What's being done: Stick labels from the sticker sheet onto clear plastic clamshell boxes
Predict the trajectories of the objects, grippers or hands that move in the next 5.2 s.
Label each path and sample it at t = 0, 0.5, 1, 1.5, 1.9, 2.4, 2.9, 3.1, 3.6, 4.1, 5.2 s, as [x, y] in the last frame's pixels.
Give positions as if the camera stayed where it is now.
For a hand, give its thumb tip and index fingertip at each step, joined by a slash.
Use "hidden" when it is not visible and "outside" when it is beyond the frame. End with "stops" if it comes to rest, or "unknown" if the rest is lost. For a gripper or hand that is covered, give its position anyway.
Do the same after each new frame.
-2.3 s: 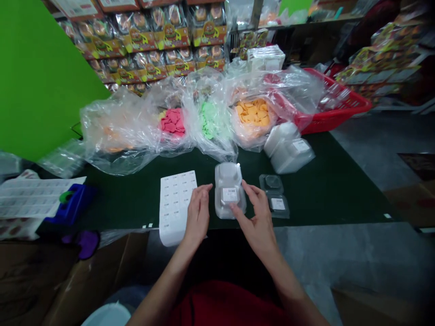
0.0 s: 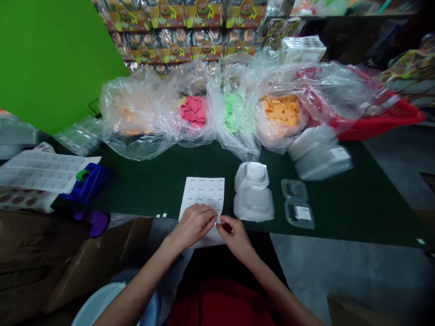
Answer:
white sticker sheet: [203, 206] [203, 201] [201, 201] [198, 201] [198, 201] [198, 201] [198, 201] [198, 201] [198, 201] [198, 201] [206, 221]
clear plastic clamshell box: [253, 189] [253, 189] [253, 189] [253, 189] [253, 189] [253, 189] [253, 189] [253, 189] [255, 186] [322, 194] [298, 199]
small white label: hidden hidden [202, 193] [224, 224] [240, 216] [261, 195] [264, 195] [263, 197] [264, 194] [335, 207] [303, 209]
left hand: [216, 219]/[218, 219] [215, 216]/[220, 215] [200, 192]/[200, 197] [219, 233]/[223, 222] [233, 207]/[231, 212] [263, 185]/[248, 159] [260, 189]/[257, 169] [253, 187]/[243, 167] [237, 198]/[244, 189] [228, 197]/[227, 185] [195, 227]/[201, 218]
right hand: [216, 226]/[217, 230] [214, 221]/[211, 224] [214, 215]/[212, 208] [227, 223]/[229, 229] [257, 232]/[248, 220] [298, 215]/[291, 209] [267, 204]/[258, 197] [269, 205]/[262, 196] [250, 203]/[259, 181] [313, 211]/[329, 195] [203, 241]/[202, 231]

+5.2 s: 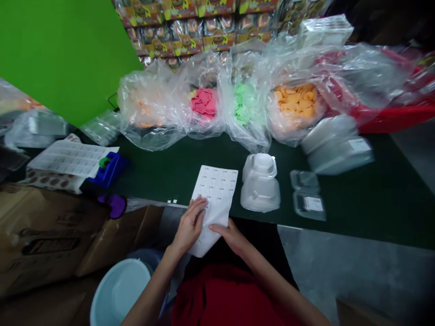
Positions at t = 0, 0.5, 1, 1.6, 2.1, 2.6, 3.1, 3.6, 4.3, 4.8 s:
white sticker sheet: [213, 206] [211, 210] [212, 203] [214, 189] stops
clear plastic clamshell box: [260, 180] [260, 180] [260, 180] [260, 180] [260, 180] [260, 180] [260, 180] [262, 177] [266, 176] [282, 178]
small white label: hidden hidden [191, 194] [246, 229] [269, 181] [272, 183] [267, 184] [274, 182] [283, 184] [296, 184]
left hand: [202, 213]/[208, 205] [202, 215]/[207, 216] [185, 192]/[187, 193] [237, 221]/[238, 212] [267, 172]/[262, 166] [265, 175]/[255, 155] [249, 176]/[247, 169] [236, 183]/[246, 181] [258, 181]/[262, 188] [270, 181]/[268, 188]
right hand: [209, 225]/[209, 217] [211, 227]/[211, 214] [222, 227]/[225, 233] [249, 225]/[251, 233] [311, 204]/[302, 196] [288, 191]/[280, 183] [275, 190]/[272, 178] [258, 190]/[271, 167] [265, 196]/[277, 173] [277, 198]/[297, 166]

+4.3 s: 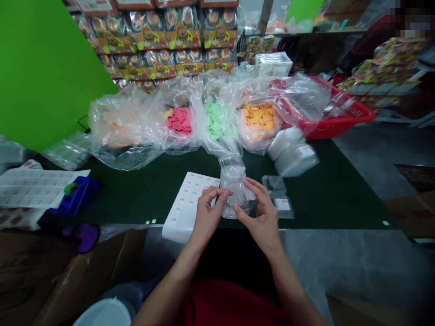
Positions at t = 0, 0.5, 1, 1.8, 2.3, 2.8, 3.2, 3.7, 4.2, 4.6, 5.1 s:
white sticker sheet: [188, 206] [188, 206] [188, 206] [188, 206] [188, 206] [195, 208] [190, 214] [196, 230] [199, 231] [201, 237] [203, 242]
clear plastic clamshell box: [238, 187] [250, 187] [279, 181] [275, 193] [277, 196] stops
clear plastic clamshell box: hidden [237, 183] [254, 195] [226, 168] [234, 186] [235, 191] stops
small white label: [249, 193] [259, 192] [289, 197] [284, 203] stops
left hand: [228, 193]/[233, 198] [238, 191]/[237, 198] [263, 195]/[258, 206] [224, 179]/[224, 187] [224, 191]/[219, 203] [195, 199]/[198, 189] [172, 221]/[179, 204] [182, 248]/[186, 240] [188, 257]/[191, 250] [184, 248]/[187, 252] [188, 263]/[188, 258]
right hand: [236, 205]/[242, 183] [245, 206]/[255, 176] [283, 208]/[286, 187] [265, 204]/[275, 188] [237, 202]/[239, 181] [258, 215]/[257, 205] [189, 245]/[191, 237] [206, 246]/[203, 245] [205, 248]/[201, 245] [211, 253]/[207, 252] [212, 254]/[205, 254]

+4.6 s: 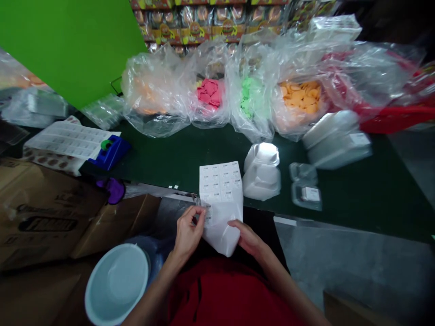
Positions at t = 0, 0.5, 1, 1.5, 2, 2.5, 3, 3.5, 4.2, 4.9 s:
white sticker sheet: [222, 206] [223, 211] [223, 211] [232, 224] [238, 216] stops
clear plastic clamshell box: [262, 169] [262, 169] [262, 169] [262, 169] [262, 169] [262, 169] [262, 169] [262, 169] [263, 166] [334, 173]
small white label: hidden hidden hidden [208, 210] [250, 223] [275, 170] [276, 169] [275, 167] [270, 170] [344, 184]
left hand: [204, 211]/[206, 216] [207, 225]/[208, 221] [208, 227]/[211, 229] [204, 210]/[204, 209] [248, 236]/[247, 220] [265, 162]/[260, 167] [272, 160]/[255, 135] [267, 164]/[264, 148] [248, 168]/[252, 162] [246, 167]/[241, 154]
right hand: [228, 222]/[223, 221] [229, 223]/[221, 223] [229, 229]/[224, 230] [255, 254]/[252, 241] [253, 220]/[255, 225] [313, 188]/[308, 177] [293, 170]/[288, 168] [272, 167]/[273, 160] [255, 179]/[271, 160] [311, 184]/[339, 167]

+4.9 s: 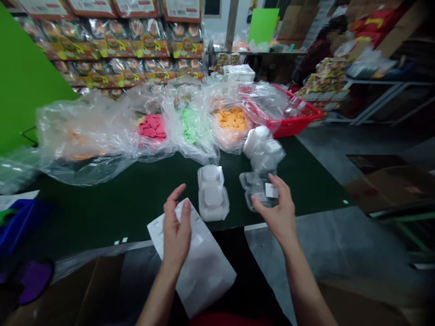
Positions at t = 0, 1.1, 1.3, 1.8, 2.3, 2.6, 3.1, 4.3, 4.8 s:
white sticker sheet: [195, 255] [198, 269] [198, 264] [164, 238] [168, 226] [171, 225] [169, 216] stops
clear plastic clamshell box: [266, 181] [254, 190] stops
small white label: [271, 190] [259, 198] stops
small white label: hidden hidden hidden hidden [172, 211] [174, 213] [179, 232] [216, 193] [214, 194]
left hand: [187, 201]/[184, 187] [190, 251]/[195, 235] [199, 267]/[202, 258] [167, 234]/[174, 228] [170, 210]/[174, 212] [167, 212]/[172, 213] [174, 238]/[169, 220] [213, 186]/[199, 168] [203, 190]/[194, 178]
right hand: [252, 197]/[265, 176] [206, 277]/[206, 275] [206, 278]/[207, 277] [175, 247]/[170, 246] [184, 239]/[185, 218] [187, 231]/[176, 230] [181, 229]/[188, 235] [228, 192]/[224, 190] [221, 193]/[220, 185]

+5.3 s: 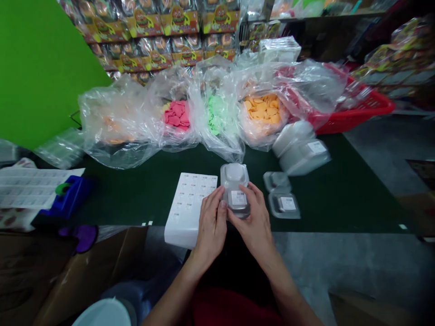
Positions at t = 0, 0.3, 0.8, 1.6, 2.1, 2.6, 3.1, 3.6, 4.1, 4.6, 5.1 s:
white sticker sheet: [189, 208] [189, 208] [189, 208] [189, 208] [189, 208] [189, 208] [189, 208] [198, 216] [195, 241] [198, 246] [201, 244]
clear plastic clamshell box: [235, 188] [236, 188] [242, 186] [264, 185] [310, 180] [278, 191] [281, 196] stops
clear plastic clamshell box: hidden hidden [234, 189] [251, 192] [211, 167] [233, 185] [236, 191] stops
small white label: [238, 198] [241, 197] [255, 192] [281, 203] [329, 205] [304, 205] [288, 206] stops
left hand: [222, 201]/[226, 189] [217, 200]/[221, 187] [227, 198]/[232, 192] [257, 207]/[263, 218] [219, 181]/[221, 190] [232, 191]/[229, 203] [218, 192]/[215, 200] [178, 234]/[183, 220] [189, 239]/[194, 235] [193, 239]/[197, 239] [177, 223]/[182, 219]
right hand: [227, 206]/[237, 186] [226, 206]/[239, 186] [239, 206]/[250, 181] [261, 218]/[272, 184] [304, 200]/[323, 185] [273, 199]/[285, 182] [246, 215]/[247, 193] [194, 247]/[194, 239] [200, 255]/[197, 241] [205, 258]/[203, 239] [221, 252]/[229, 255]

